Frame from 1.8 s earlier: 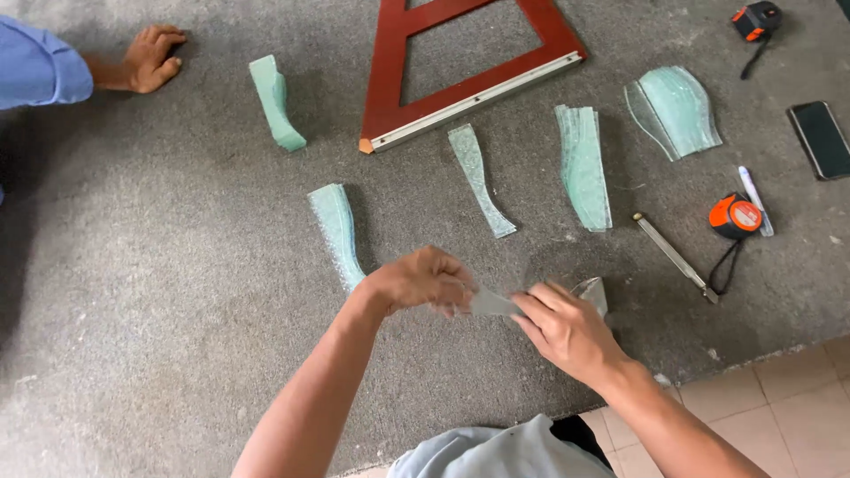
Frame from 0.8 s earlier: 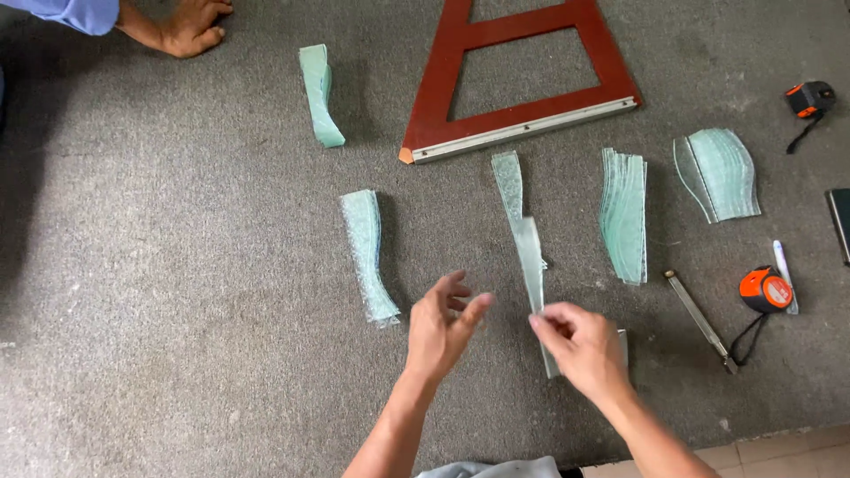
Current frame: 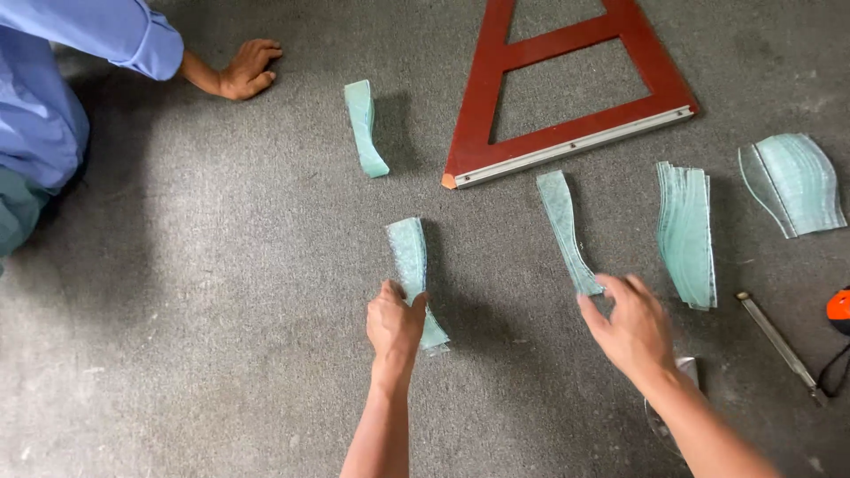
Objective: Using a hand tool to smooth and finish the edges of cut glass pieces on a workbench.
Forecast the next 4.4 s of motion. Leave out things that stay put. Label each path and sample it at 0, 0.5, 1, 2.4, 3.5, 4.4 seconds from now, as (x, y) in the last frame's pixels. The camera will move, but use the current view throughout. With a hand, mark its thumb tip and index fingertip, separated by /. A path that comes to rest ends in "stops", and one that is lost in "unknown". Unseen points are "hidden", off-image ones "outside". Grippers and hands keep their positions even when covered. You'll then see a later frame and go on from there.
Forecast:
curved grey grinding disc: (680, 378) (688, 397) (697, 411) (674, 410) (616, 430) outside
curved textured glass strip: (413, 276) (509, 320) (566, 378) (619, 415) (641, 406) (669, 430)
left hand: (426, 297)/(406, 301) (500, 348)/(494, 349) (530, 409)/(533, 405) (595, 432)/(594, 437) (583, 429)/(582, 442) (592, 450)/(616, 435)
right hand: (579, 298)/(596, 283) (669, 434)/(697, 398) (672, 433)/(709, 398) (667, 422)/(680, 387) (622, 454)/(615, 398) outside/(649, 433)

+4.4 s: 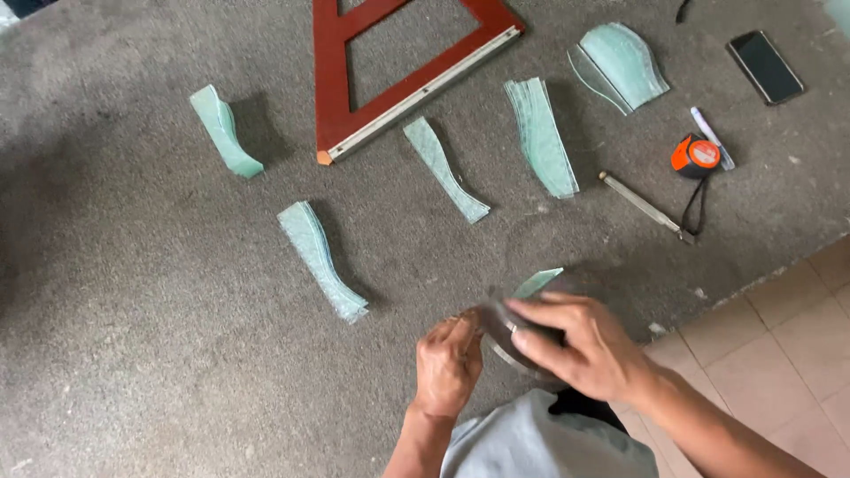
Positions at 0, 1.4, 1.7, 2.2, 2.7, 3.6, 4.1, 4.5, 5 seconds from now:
curved grey grinding disc: (511, 332) (570, 269) (493, 347) (493, 321) (528, 308) (498, 318) (597, 274) (597, 319) (475, 328)
curved textured glass strip: (521, 293) (480, 289) (489, 293) (499, 287) (485, 298) (480, 303) (486, 298) (490, 278) (498, 283)
left hand: (470, 336)/(482, 315) (455, 314)/(456, 327) (445, 311)/(454, 349) (448, 319)/(457, 353) (445, 318)/(456, 352) (443, 317)/(447, 350) (446, 316)/(462, 336) (447, 300)/(458, 290) (475, 318)/(471, 310)
right hand: (517, 342)/(507, 303) (577, 286)/(582, 250) (504, 380)/(487, 327) (494, 344)/(488, 304) (523, 323)/(525, 282) (499, 339)/(498, 296) (604, 270)/(604, 244) (612, 321)/(605, 292) (487, 336)/(466, 302)

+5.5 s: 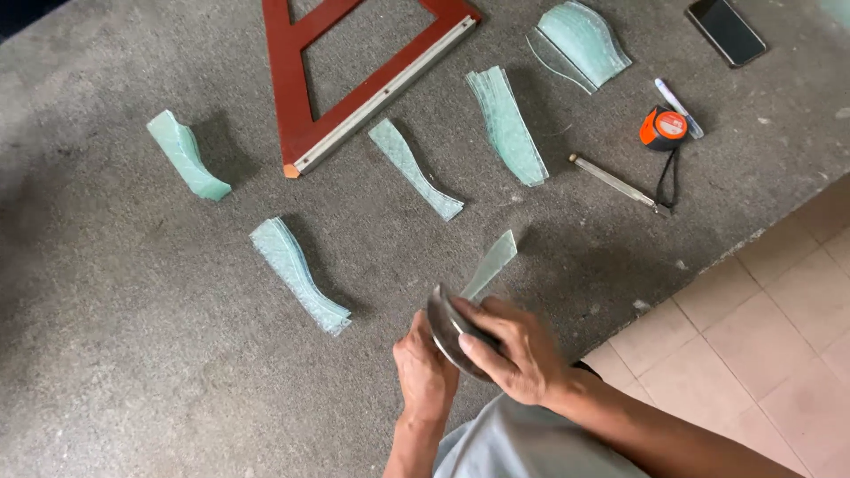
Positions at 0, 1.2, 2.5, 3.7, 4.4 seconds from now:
curved grey grinding disc: (454, 332) (501, 262) hidden (696, 220) (701, 247)
curved textured glass strip: (475, 284) (462, 293) (457, 292) (660, 277) (638, 268)
left hand: (453, 325)/(444, 322) (440, 316)/(444, 316) (511, 290)/(511, 282) (659, 286)/(654, 303) (641, 277)/(639, 297)
right hand: (462, 338)/(449, 306) (500, 287)/(496, 251) unknown

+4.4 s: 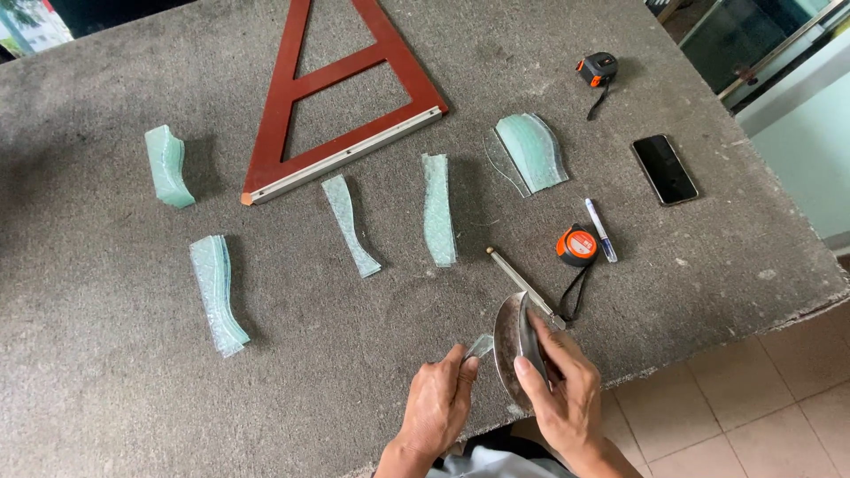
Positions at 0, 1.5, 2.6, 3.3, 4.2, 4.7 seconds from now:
curved grey grinding disc: (518, 345) (315, 350) (320, 384) (286, 307) (392, 335) (359, 320)
curved textured glass strip: (475, 351) hidden (334, 319) (351, 335) (324, 331) (336, 308)
left hand: (473, 360)/(470, 378) (346, 368)/(343, 359) (276, 285)/(278, 282) (290, 302)/(293, 302) (341, 315)/(336, 310) (348, 336)/(350, 314)
right hand: (520, 363)/(528, 314) (343, 373)/(372, 327) (350, 422)/(361, 361) (321, 344)/(349, 298) (402, 360)/(427, 328) (357, 349)/(369, 330)

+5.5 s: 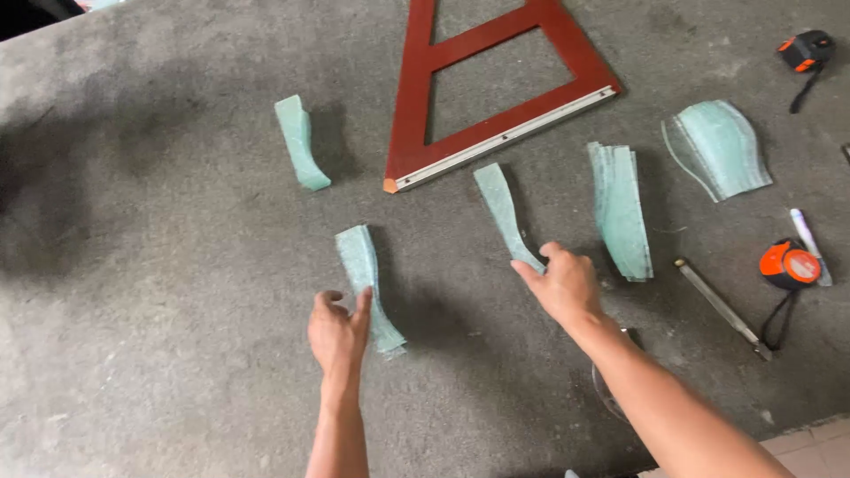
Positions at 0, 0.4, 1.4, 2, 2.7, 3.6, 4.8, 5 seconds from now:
curved grey grinding disc: (614, 376) (621, 375) (639, 388) (708, 395) (754, 444) (662, 409) (652, 429) (663, 442)
curved textured glass strip: (367, 287) (366, 293) (560, 402) (566, 392) (549, 386) (566, 406) (514, 383) (517, 388)
left hand: (368, 292)/(338, 301) (368, 306)/(358, 315) (551, 406)/(559, 421) (555, 411)/(562, 423) (548, 405)/(530, 387) (566, 424)/(562, 425) (475, 416)/(460, 398) (482, 421)/(472, 415)
right hand: (521, 268)/(542, 258) (603, 406)/(648, 365) (585, 373)/(607, 333) (636, 360)/(658, 329) (712, 415)/(707, 368) (613, 392)/(633, 356) (616, 436)/(653, 400) (631, 441)/(661, 405)

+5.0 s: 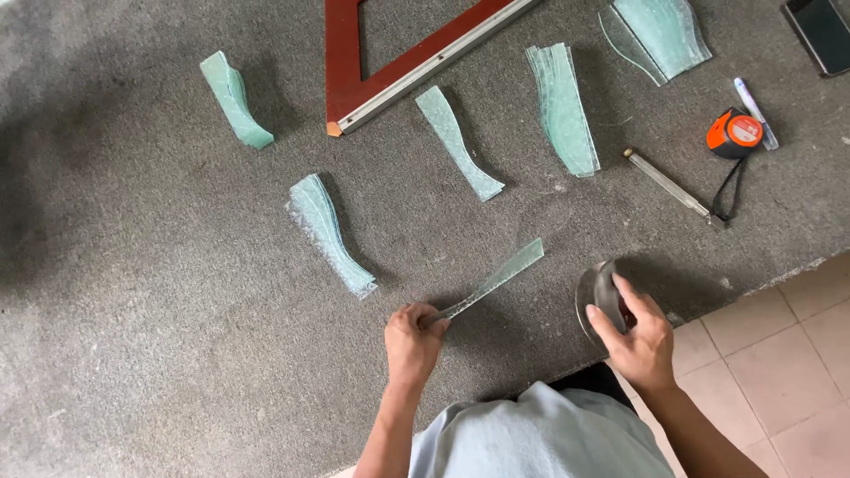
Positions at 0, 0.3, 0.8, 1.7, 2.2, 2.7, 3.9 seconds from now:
curved grey grinding disc: (600, 301) (528, 321) (501, 315) (530, 293) (517, 308) (561, 255) (520, 355)
curved textured glass strip: (478, 291) (488, 283) (515, 264) (503, 276) (525, 265) (504, 285) (512, 290)
left hand: (449, 326)/(438, 322) (465, 302)/(461, 293) (478, 305)/(477, 301) (480, 297)/(477, 296) (478, 299)/(474, 301) (467, 299)/(466, 301) (473, 324)/(478, 305)
right hand: (587, 316)/(612, 279) (546, 329)/(525, 283) (509, 319)/(493, 283) (536, 297)/(515, 261) (530, 309)/(509, 271) (547, 268)/(555, 241) (527, 357)/(501, 309)

